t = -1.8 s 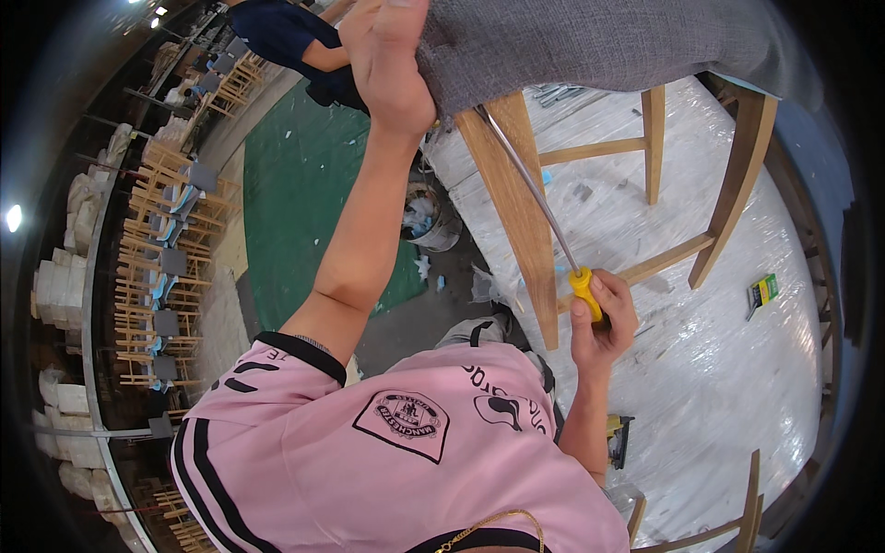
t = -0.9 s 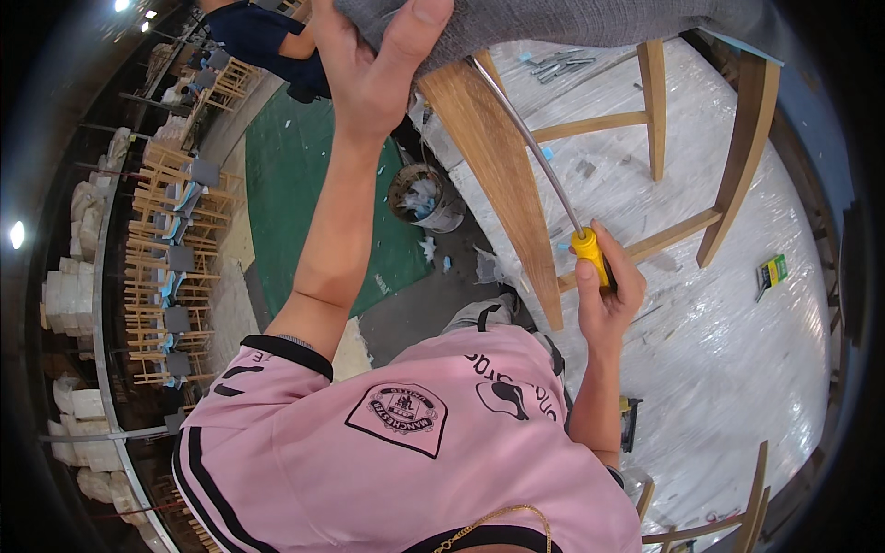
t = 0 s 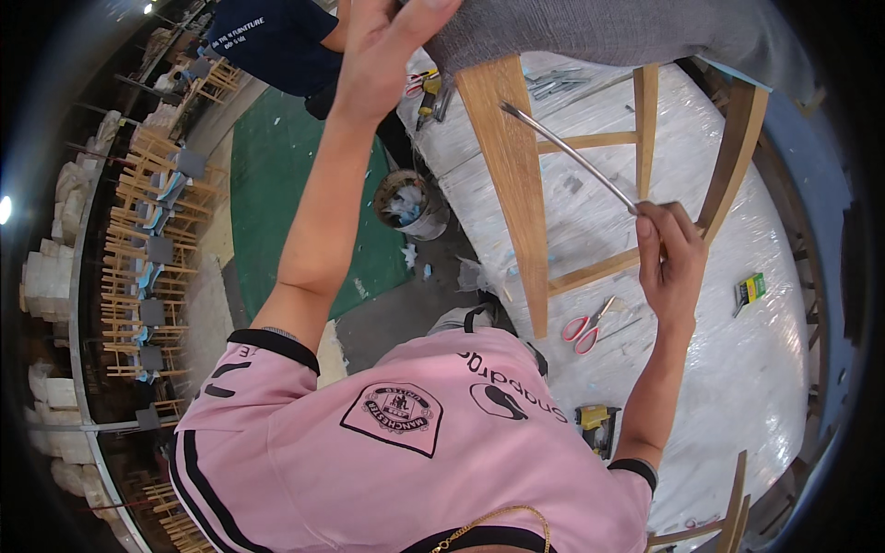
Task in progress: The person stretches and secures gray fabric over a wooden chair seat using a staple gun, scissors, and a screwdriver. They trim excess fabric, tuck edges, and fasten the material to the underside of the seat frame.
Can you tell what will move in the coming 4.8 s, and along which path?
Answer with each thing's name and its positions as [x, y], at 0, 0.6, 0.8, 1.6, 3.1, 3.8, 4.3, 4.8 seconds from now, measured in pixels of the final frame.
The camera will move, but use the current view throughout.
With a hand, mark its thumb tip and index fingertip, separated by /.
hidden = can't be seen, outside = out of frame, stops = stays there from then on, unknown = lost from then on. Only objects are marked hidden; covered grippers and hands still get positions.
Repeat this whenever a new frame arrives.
wooden chair with gray fabric seat: [595, 62] [599, 66] [599, 74] [595, 71] [597, 58] [633, 38] [721, 73] [823, 309]
yellow-handled screwdriver: [608, 184] [618, 136] [611, 161] [599, 162] [594, 148] [555, 242] [616, 273] [637, 466]
left hand: outside outside outside [496, 25]/outside [489, 22]/outside unknown
right hand: [636, 214]/[637, 210] [631, 151]/[651, 163] [624, 182]/[636, 186] [614, 191]/[626, 199] [606, 169]/[614, 173] [555, 250]/[590, 241] [591, 278]/[613, 276] [631, 430]/[638, 437]

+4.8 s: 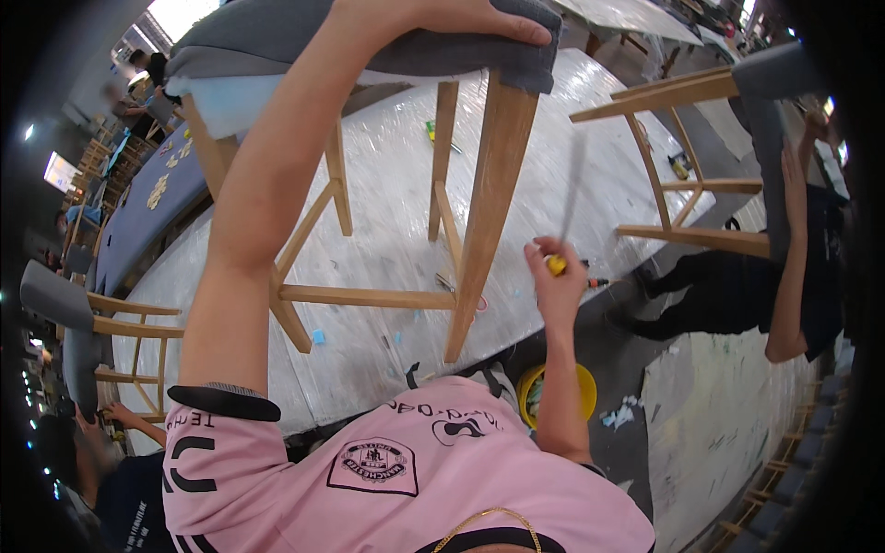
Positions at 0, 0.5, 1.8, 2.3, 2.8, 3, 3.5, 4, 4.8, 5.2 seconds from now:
wooden chair with gray fabric seat: [394, 83] [422, 109] [344, 139] [340, 118] [332, 92] [340, 96] [347, 101] [341, 107] [347, 107] [326, 108]
yellow-handled screwdriver: [563, 235] [602, 133] [504, 86] [575, 307] [597, 254] [586, 206] [543, 192] [518, 202] [522, 204] [489, 184]
left hand: [541, 35]/outside [583, 72]/[526, 22] [452, 39]/[382, 21] [432, 20]/outside [436, 1]/outside [443, 17]/outside [435, 47]/outside [422, 52]/outside [427, 59]/outside [428, 41]/outside
right hand: [528, 250]/[536, 241] [548, 130]/[565, 129] [463, 95]/[475, 88] [586, 275]/[587, 280] [576, 288]/[600, 264] [579, 257]/[597, 223] [555, 247]/[566, 220] [529, 261]/[543, 227] [528, 258]/[543, 218] [496, 234]/[509, 205]

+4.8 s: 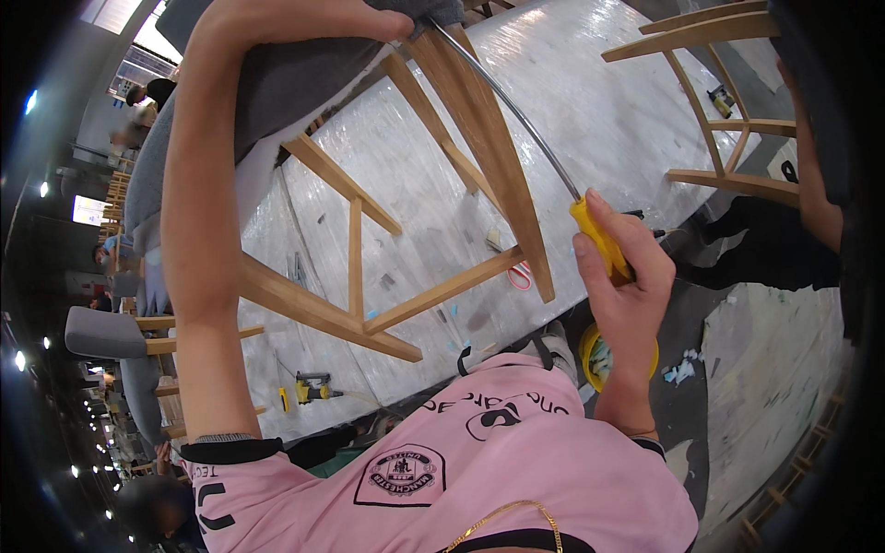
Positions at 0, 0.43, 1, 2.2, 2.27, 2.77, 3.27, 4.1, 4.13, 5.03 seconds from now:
wooden chair with gray fabric seat: [329, 100] [307, 107] [309, 98] [323, 83] [322, 84] [325, 90] [331, 90] [332, 82] [332, 81] [345, 77]
yellow-handled screwdriver: [564, 176] [522, 151] [557, 147] [558, 144] [559, 148] [563, 159] [551, 157] [515, 150] [513, 147] [531, 171]
left hand: [408, 19]/outside outside outside outside outside outside outside outside outside [420, 14]/outside
right hand: [579, 240]/[592, 192] [538, 208]/[549, 174] [577, 210]/[583, 165] [573, 206]/[582, 166] [574, 209]/[584, 169] [580, 221]/[590, 179] [558, 211]/[569, 177] [528, 204]/[536, 170] [526, 200]/[534, 165] [542, 215]/[550, 187]

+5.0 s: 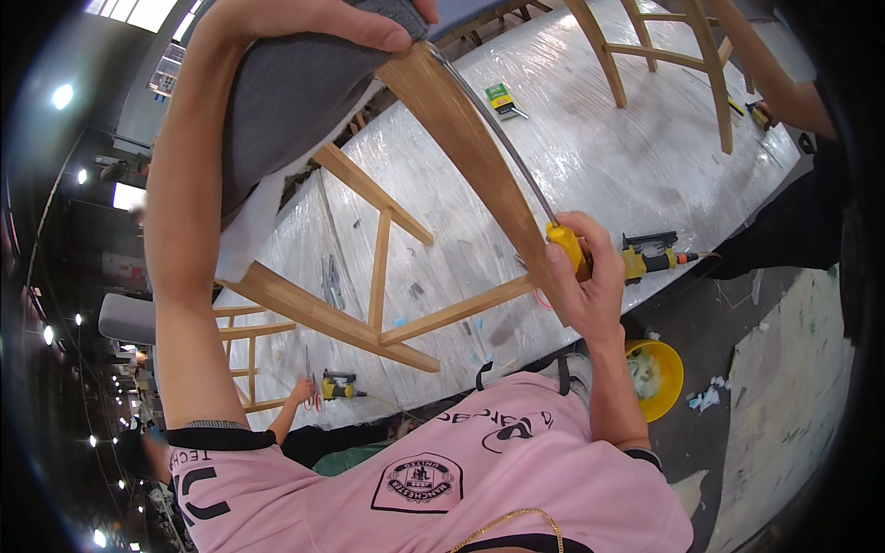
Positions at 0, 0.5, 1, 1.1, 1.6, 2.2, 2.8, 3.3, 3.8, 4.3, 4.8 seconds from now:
wooden chair with gray fabric seat: [339, 118] [341, 116] [340, 114] [341, 114] [342, 113] [345, 108] [353, 107] [352, 107] [339, 116] [340, 107] [377, 68]
yellow-handled screwdriver: [542, 202] [547, 198] [545, 194] [546, 194] [545, 194] [526, 177] [525, 181] [524, 164] [543, 189] [518, 150] [517, 150]
left hand: [405, 48]/[425, 14] [405, 45]/[427, 15] [405, 43]/[423, 15] [407, 43]/[424, 15] [404, 43]/[423, 16] [393, 53]/[417, 24] [408, 50]/[425, 23] [425, 17]/[434, 15] [414, 34]/[422, 16] outside/[423, 5] outside/[394, 1]
right hand: [551, 249]/[561, 219] [554, 240]/[562, 209] [555, 240]/[563, 208] [556, 241]/[563, 208] [554, 240]/[562, 208] [533, 218]/[541, 191] [530, 227]/[537, 191] [528, 207]/[534, 168] [542, 224]/[545, 188] [527, 189]/[528, 147] [539, 193]/[523, 159]

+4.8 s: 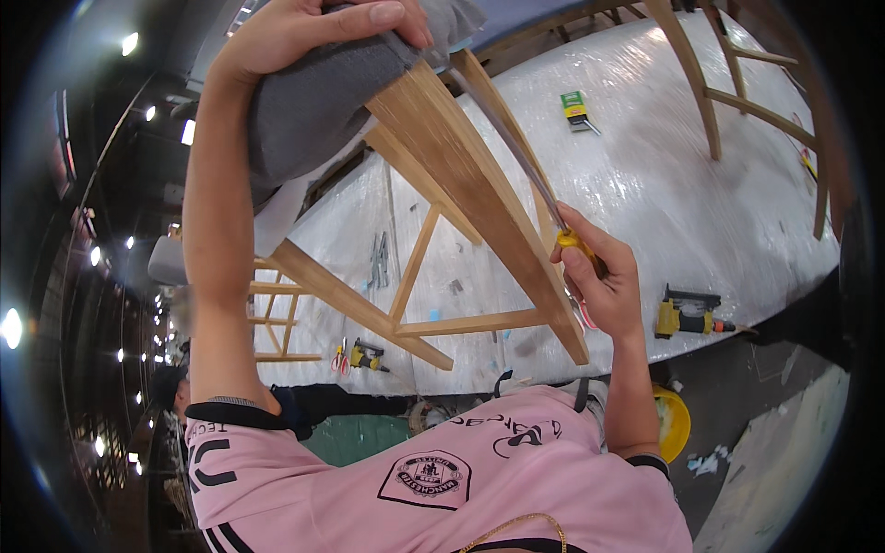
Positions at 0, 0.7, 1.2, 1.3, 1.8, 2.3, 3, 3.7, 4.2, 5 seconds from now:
wooden chair with gray fabric seat: [387, 124] [400, 105] [400, 101] [402, 104] [404, 116] [401, 118] [416, 79] [416, 60] [390, 70] [375, 67]
yellow-handled screwdriver: [550, 205] [503, 182] [501, 186] [502, 192] [517, 204] [503, 204] [500, 183] [505, 184] [501, 170] [501, 166]
left hand: [397, 15]/[415, 37] [385, 34]/[392, 61] [389, 61]/[397, 79] [387, 67]/[393, 86] [345, 52]/[367, 81] [385, 88]/[399, 102] [273, 24]/[352, 78] [299, 53]/[425, 44] [366, 65]/[417, 63] [373, 32]/[424, 51]
right hand: [562, 257]/[555, 215] [533, 226]/[515, 191] [527, 227]/[512, 189] [530, 235]/[514, 196] [547, 245]/[530, 212] [533, 243]/[512, 204] [529, 230]/[509, 192] [535, 225]/[515, 186] [526, 210]/[508, 173] [527, 205]/[506, 171]

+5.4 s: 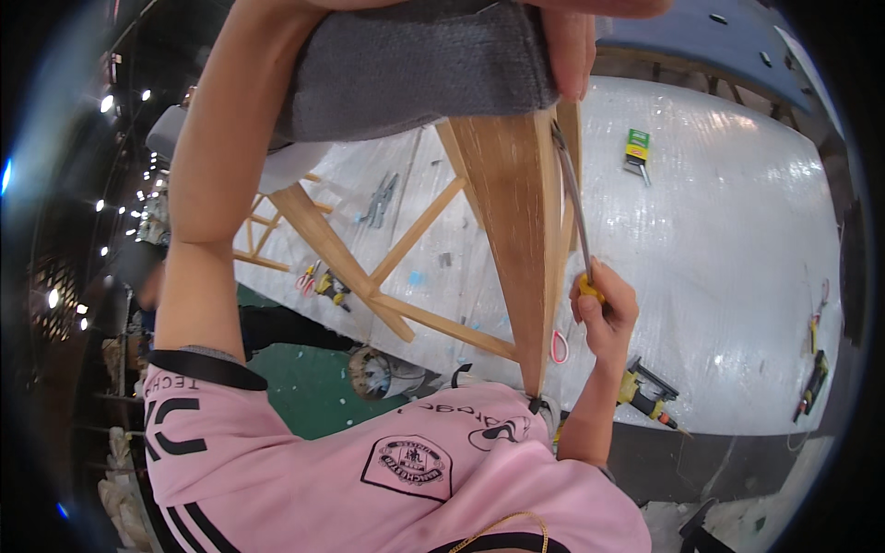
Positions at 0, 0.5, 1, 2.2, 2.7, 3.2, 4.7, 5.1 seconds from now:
wooden chair with gray fabric seat: [415, 131] [411, 121] [411, 109] [435, 79] [437, 84] [453, 101] [371, 124] [366, 116]
yellow-handled screwdriver: [584, 242] [616, 277] [629, 266] [782, 97] hidden [803, 283] [477, 253] [485, 226]
left hand: [650, 52]/[585, 80] [724, 42]/[599, 55] [718, 36]/[610, 52] outside outside outside [360, 76]/[299, 8] [359, 77]/[306, 6]
right hand: [571, 303]/[579, 263] [594, 314]/[619, 278] [597, 308]/[628, 269] [763, 76]/[738, 57] unknown

